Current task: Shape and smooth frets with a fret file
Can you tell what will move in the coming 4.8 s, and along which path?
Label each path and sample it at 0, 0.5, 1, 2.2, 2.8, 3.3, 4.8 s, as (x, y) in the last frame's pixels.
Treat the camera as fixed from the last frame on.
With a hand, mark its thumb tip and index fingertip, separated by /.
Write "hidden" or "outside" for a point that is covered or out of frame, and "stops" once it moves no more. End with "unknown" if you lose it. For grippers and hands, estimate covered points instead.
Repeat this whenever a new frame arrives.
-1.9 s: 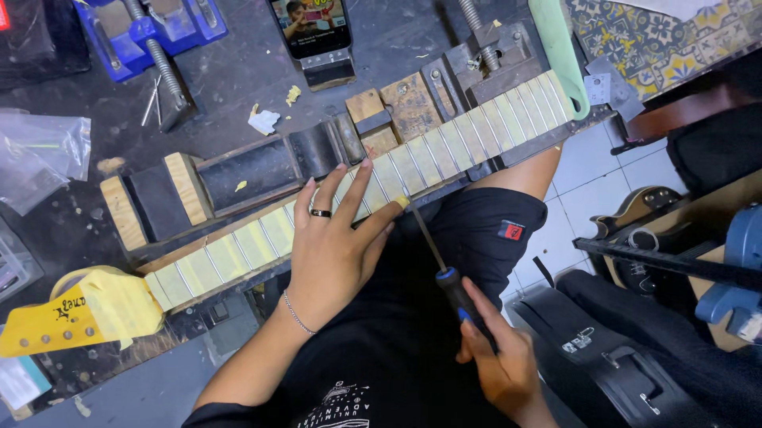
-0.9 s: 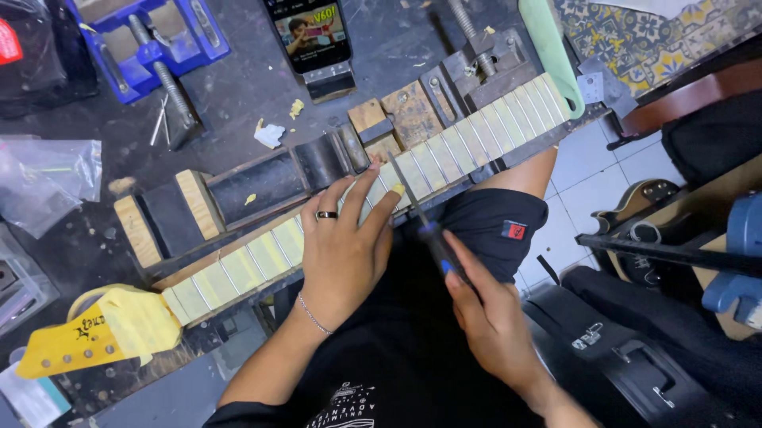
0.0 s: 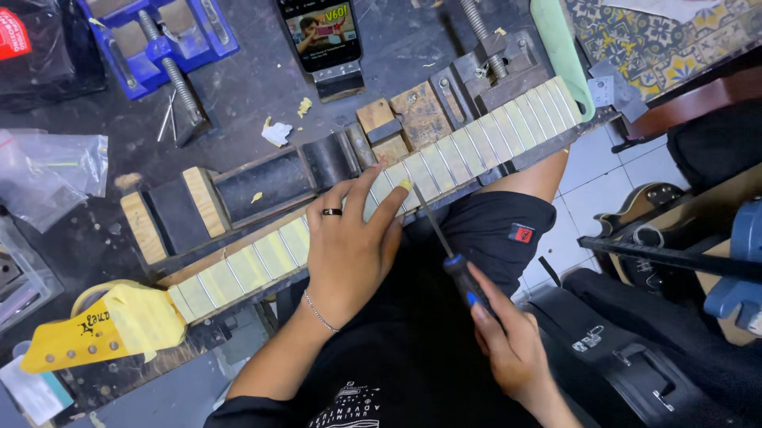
fret file with black and blue handle: (454, 262) (457, 262) (459, 262) (414, 263) (403, 277) (408, 281) (420, 286)
left hand: (396, 215)/(401, 192) (397, 216)/(401, 190) (379, 225)/(407, 206) (398, 229)/(372, 170) (402, 268)/(416, 235) (385, 269)/(391, 224) (307, 232)/(316, 180)
right hand: (476, 304)/(467, 263) (481, 303)/(467, 261) (478, 310)/(479, 268) (432, 319)/(432, 262) (422, 326)/(413, 270) (433, 320)/(421, 277) (458, 330)/(437, 282)

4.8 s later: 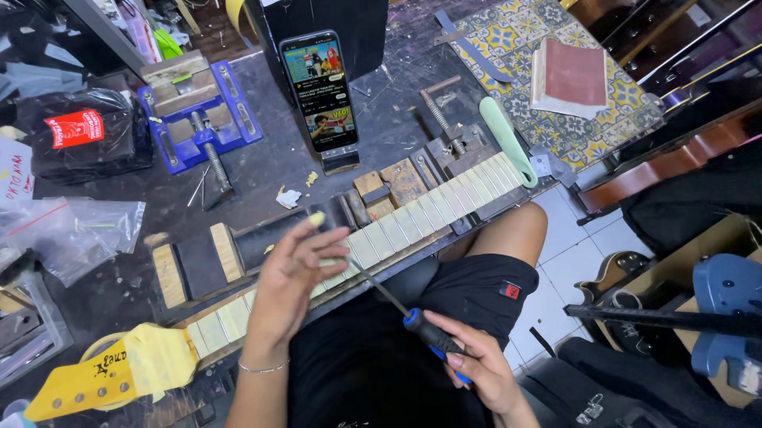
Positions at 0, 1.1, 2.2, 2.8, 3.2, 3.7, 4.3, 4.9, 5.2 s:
fret file with black and blue handle: (411, 317) (437, 318) (412, 288) (426, 302) (422, 293) (423, 293) (413, 278) (415, 279) (424, 293)
left hand: (319, 262)/(326, 225) (352, 268)/(371, 249) (343, 261)/(378, 247) (350, 265)/(374, 239) (351, 261)/(373, 237) (353, 262)/(373, 237) (353, 262)/(373, 237) stops
right hand: (446, 353)/(425, 314) (462, 360)/(451, 320) (440, 328)/(429, 292) (450, 339)/(439, 300) (446, 330)/(432, 293) (445, 329)/(432, 290) (439, 320)/(428, 280) (436, 319)/(426, 278) (450, 332)/(435, 291)

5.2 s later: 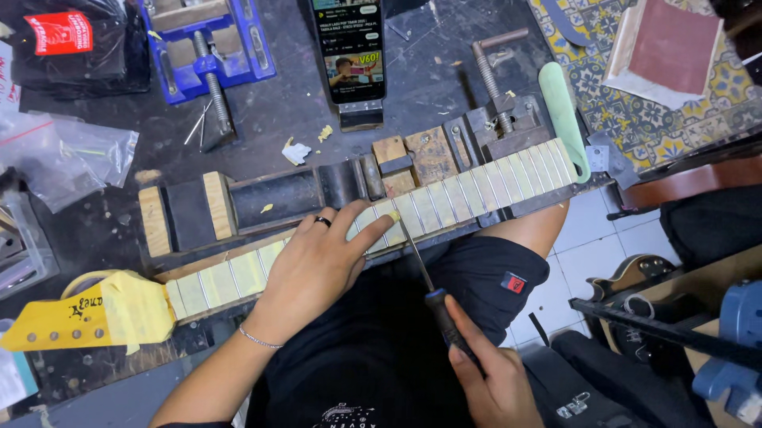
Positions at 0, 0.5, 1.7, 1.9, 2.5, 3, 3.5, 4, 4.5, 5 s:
fret file with black and blue handle: (435, 295) (424, 274) (435, 304) (415, 254) (429, 291) (432, 306) (437, 309) (434, 305) (435, 314) (439, 318)
left hand: (356, 252)/(386, 221) (358, 251)/(386, 221) (361, 249)/(387, 229) (360, 250)/(388, 229) (360, 250)/(387, 231) (358, 250)/(388, 231) (362, 250)/(389, 231) (360, 251)/(387, 234) (345, 251)/(391, 240) (343, 252)/(391, 245)
right hand: (456, 345)/(447, 294) (443, 323)/(438, 274) (453, 352)/(446, 301) (434, 308)/(432, 258) (448, 346)/(443, 293) (450, 356)/(448, 304) (455, 362)/(451, 310) (453, 357)/(447, 304) (455, 366)/(450, 316) (457, 367)/(451, 319)

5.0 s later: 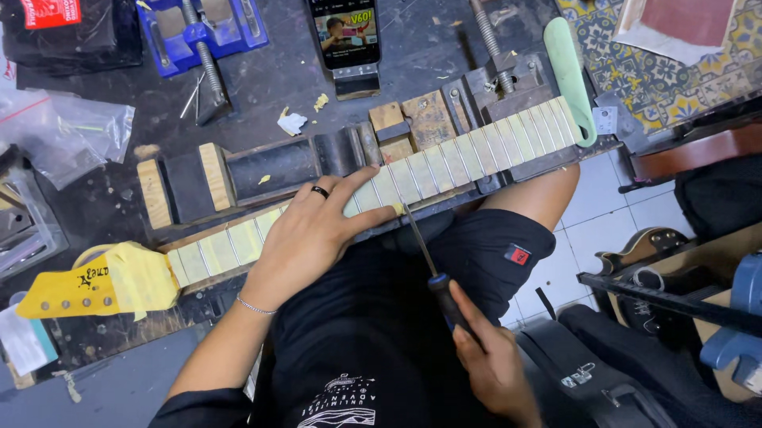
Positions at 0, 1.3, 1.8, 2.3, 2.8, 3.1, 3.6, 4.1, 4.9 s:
fret file with black and blue handle: (438, 281) (437, 257) (438, 264) (437, 268) (437, 266) (419, 245) (422, 247) (420, 244) (435, 277)
right hand: (457, 327)/(451, 282) (465, 298)/(452, 257) (466, 303)/(453, 262) (459, 311)/(452, 269) (464, 311)/(453, 270) (438, 295)/(434, 252) (441, 299)/(437, 256) (438, 293)/(435, 251) (451, 324)/(449, 280)

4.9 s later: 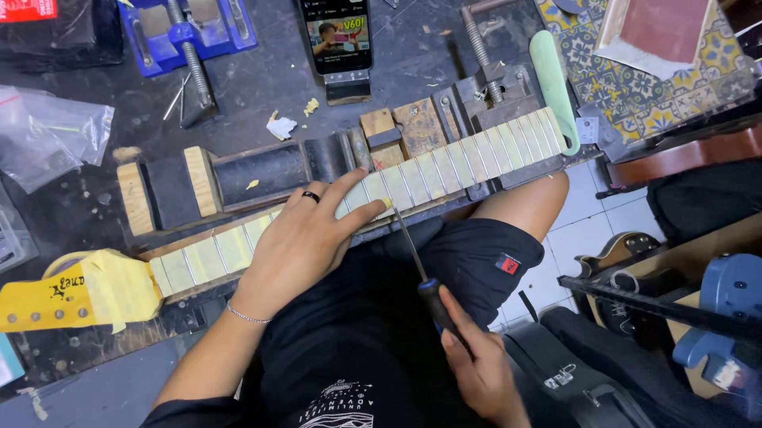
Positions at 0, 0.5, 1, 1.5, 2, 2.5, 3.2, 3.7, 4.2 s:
fret file with black and blue handle: (427, 285) (420, 269) (405, 226) (414, 268) (406, 249) (413, 264) (416, 273) (401, 237) (417, 271)
left hand: (347, 225)/(376, 205) (346, 226)/(376, 198) (346, 227)/(369, 187) (347, 232)/(371, 194) (346, 230)/(371, 192) (346, 232)/(373, 194) stops
right hand: (444, 333)/(442, 288) (434, 314)/(433, 267) (421, 283)/(423, 240) (421, 319)/(423, 283) (416, 297)/(419, 258) (423, 315)/(427, 273) (422, 320)/(426, 282) (409, 291)/(410, 254) (423, 324)/(424, 286)

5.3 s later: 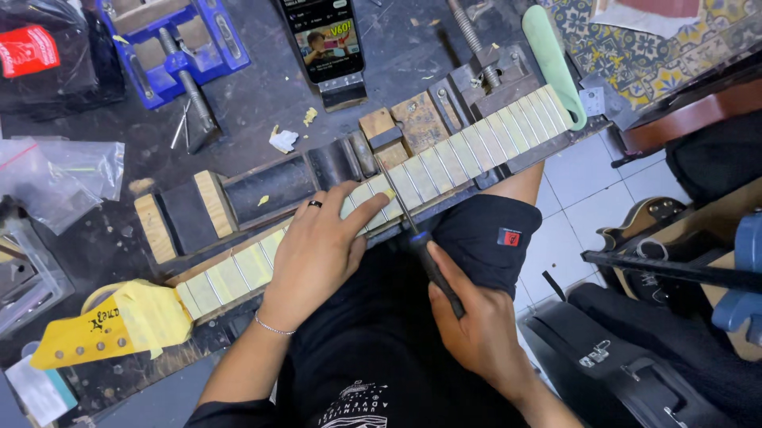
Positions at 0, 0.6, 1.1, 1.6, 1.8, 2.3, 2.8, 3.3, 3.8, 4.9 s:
fret file with black and blue handle: (419, 239) (429, 258) (434, 265) (421, 242) (441, 276) (439, 271) (419, 238) (429, 256) (427, 257) (425, 249)
left hand: (353, 234)/(381, 197) (354, 234)/(380, 195) (360, 227)/(384, 203) (351, 233)/(384, 204) (351, 236)/(385, 204) (350, 235)/(385, 203) (351, 236)/(383, 205) (352, 236)/(388, 214) stops
right hand: (439, 292)/(438, 252) (444, 304)/(444, 264) (448, 310)/(449, 272) (441, 296)/(439, 257) (457, 324)/(455, 282) (452, 316)/(452, 276) (440, 293)/(439, 253) (444, 302)/(442, 267) (440, 304)/(439, 271) (438, 300)/(436, 265)

